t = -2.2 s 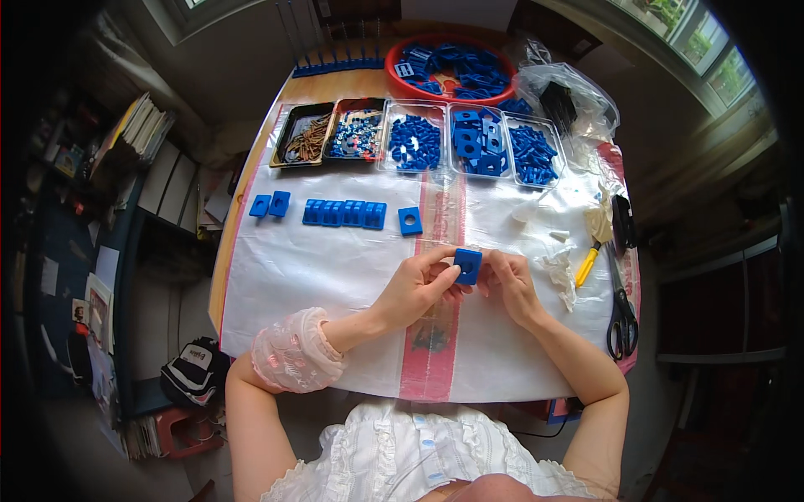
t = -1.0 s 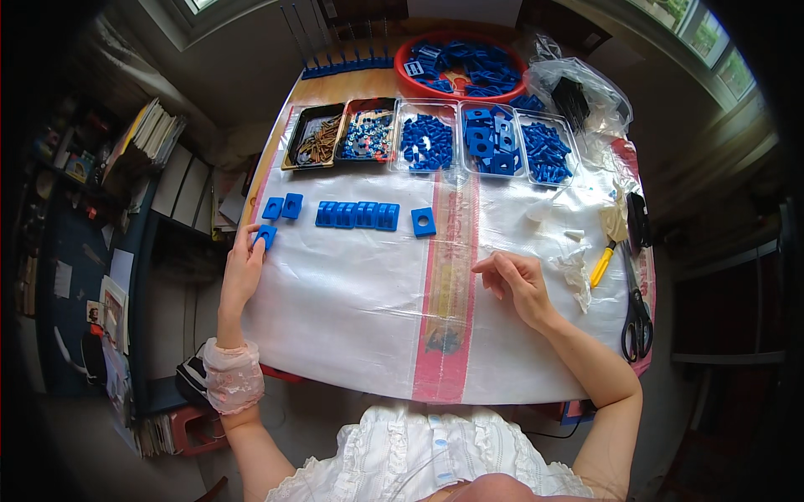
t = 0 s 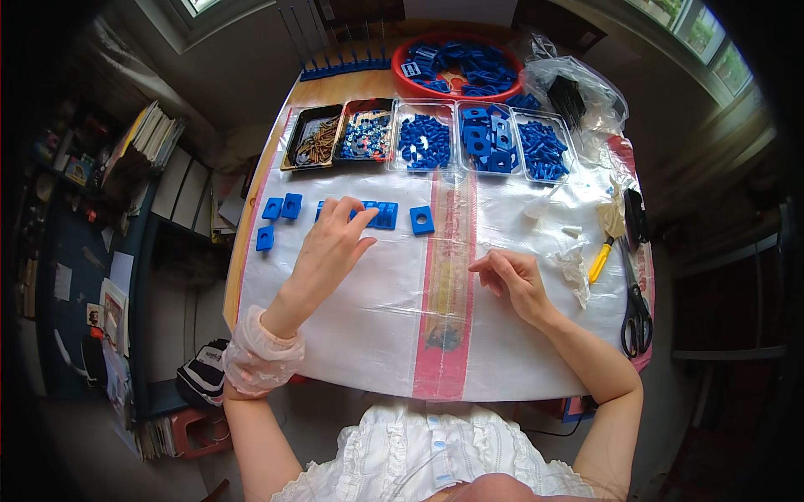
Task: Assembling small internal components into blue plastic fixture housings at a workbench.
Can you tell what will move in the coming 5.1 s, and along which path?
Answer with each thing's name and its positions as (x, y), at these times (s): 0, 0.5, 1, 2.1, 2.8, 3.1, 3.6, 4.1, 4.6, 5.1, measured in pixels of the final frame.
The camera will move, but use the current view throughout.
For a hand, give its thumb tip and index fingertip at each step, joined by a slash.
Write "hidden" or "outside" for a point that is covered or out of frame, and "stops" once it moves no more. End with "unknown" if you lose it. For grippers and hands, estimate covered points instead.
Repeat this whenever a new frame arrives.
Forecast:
ribbed blue plastic housing: (387, 216) (391, 222) (391, 239) (405, 264) stops
flat blue plate with round hole: (422, 220) (422, 220) (422, 220) (422, 218) (489, 249) (492, 250) (490, 260) stops
small white glue bottle with thin nozzle: (535, 211) (535, 211) (535, 211) (535, 211) (535, 211) (535, 211) (535, 211) (535, 211) (546, 199) (589, 227)
left hand: (369, 239)/(372, 213) (390, 238)/(390, 210) (394, 256)/(390, 227) (418, 236)/(414, 205) (469, 245)/(487, 255) (470, 242)/(494, 252) (477, 253)/(506, 258) stops
right hand: (494, 256)/(475, 272) (491, 257)/(472, 273) (490, 257)/(472, 273) (491, 256)/(473, 270) (502, 240)/(499, 252) (503, 241)/(504, 251) (525, 230)/(527, 241) (568, 218)/(575, 196) (544, 211)/(556, 200) (593, 229)/(587, 223)

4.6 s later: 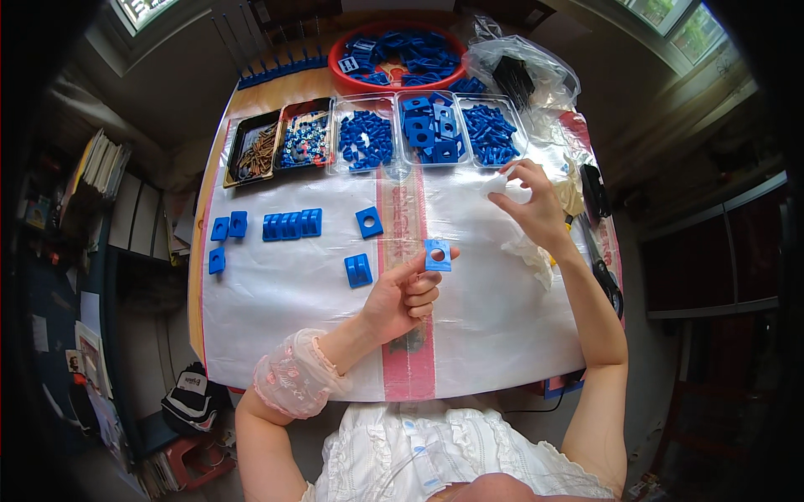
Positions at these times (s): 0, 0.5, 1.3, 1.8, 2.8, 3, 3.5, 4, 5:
small white glue bottle with thin nozzle: (498, 186) (545, 212) (545, 228) (543, 231) (540, 231) (542, 229) stops
right hand: (497, 198)/(508, 185) (550, 213)/(543, 207) (548, 221)/(546, 227) (546, 222)/(544, 230) (541, 224)/(543, 233) (547, 219)/(544, 229) (554, 209)/(552, 220) stops

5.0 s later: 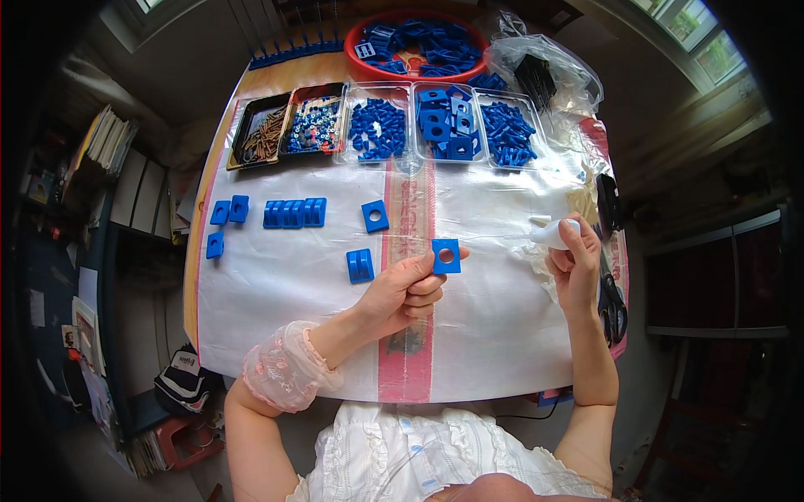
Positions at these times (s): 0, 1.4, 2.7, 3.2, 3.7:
small white glue bottle with thin nozzle: (555, 233) (555, 239) (553, 238) (552, 237) (544, 246)
left hand: (429, 249)/(464, 256) (420, 241)/(454, 243) (422, 241)/(455, 243) unknown
right hand: (566, 220)/(564, 230) (561, 225)/(560, 236) (562, 225)/(560, 236) (561, 223)/(560, 236) (548, 234)/(548, 241)

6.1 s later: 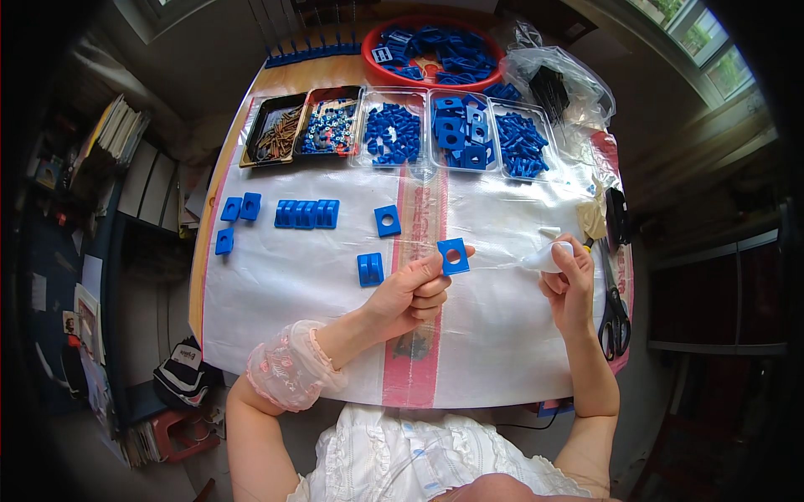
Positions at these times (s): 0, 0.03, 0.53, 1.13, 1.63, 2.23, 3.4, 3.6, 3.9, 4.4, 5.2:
small white glue bottle with thin nozzle: (551, 257) (552, 257) (552, 258) (552, 258) (578, 234) (610, 211) (518, 203) stops
right hand: (559, 244)/(556, 252) (558, 245)/(556, 252) (558, 245)/(557, 252) (558, 247)/(557, 252) (593, 226)/(575, 223) (602, 212)/(601, 199) (508, 210)/(526, 205) (508, 210)/(527, 204) (507, 210)/(523, 197) (533, 210)/(550, 184) (461, 297)/(446, 232)

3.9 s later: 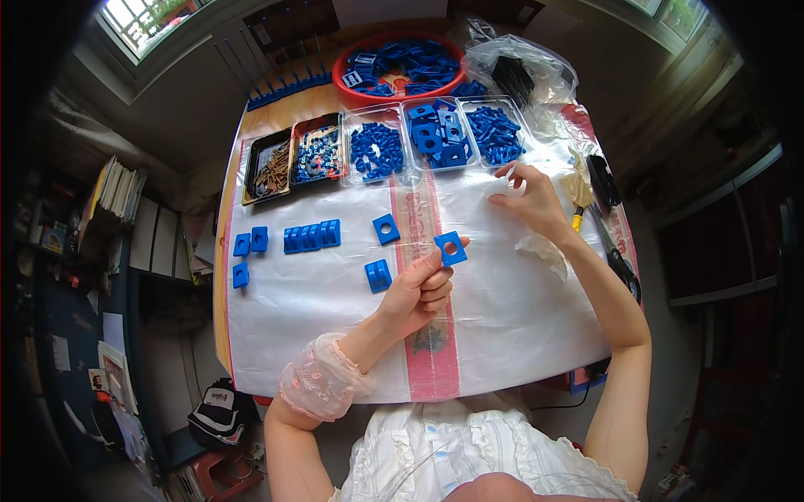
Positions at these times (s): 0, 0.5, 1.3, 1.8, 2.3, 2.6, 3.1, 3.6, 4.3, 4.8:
flat blue plate with round hole: (450, 248) (448, 248) (449, 251) (449, 251) (447, 252) (448, 251) (474, 242) (489, 271) (477, 274) (469, 276)
left hand: (436, 249)/(464, 243) (435, 248)/(463, 242) (430, 253)/(457, 256) (428, 250)/(449, 263) (429, 250)/(438, 268) (429, 250)/(442, 267) (446, 256)/(470, 260) (464, 274)/(475, 259) (459, 277)/(464, 280) (449, 273)/(468, 284)
right hand: (494, 198)/(506, 182) (515, 192)/(526, 164) (460, 282)/(438, 228) (455, 273)/(436, 232) (457, 272)/(435, 235) (458, 272)/(437, 235) (474, 267)/(470, 227) (504, 256)/(495, 234) (484, 275)/(463, 249) (482, 282)/(482, 253)

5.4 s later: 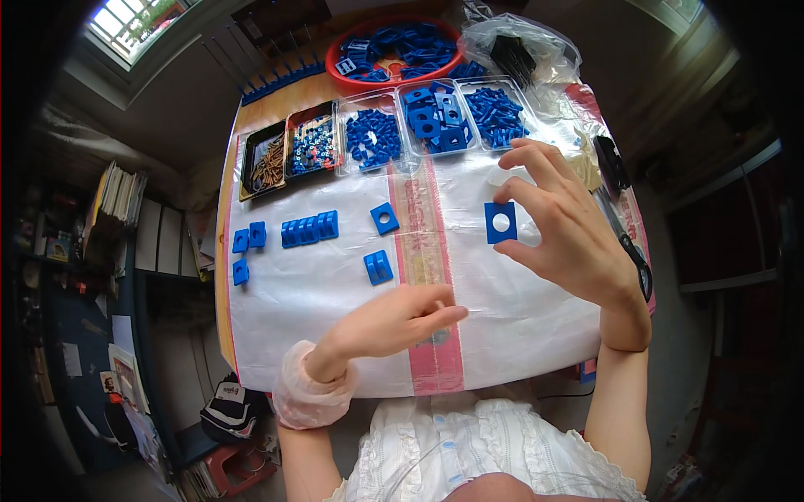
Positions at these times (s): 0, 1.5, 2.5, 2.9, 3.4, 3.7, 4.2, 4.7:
ribbed blue plastic housing: (378, 267) (454, 253) (460, 259) stops
flat blue plate with round hole: (500, 222) (472, 254) (460, 256) stops
left hand: (452, 295)/(438, 308) (439, 248)/(463, 242) (446, 252)/(468, 253) stops
right hand: (509, 240)/(511, 210) (486, 271)/(476, 238) (480, 268)/(464, 239) stops

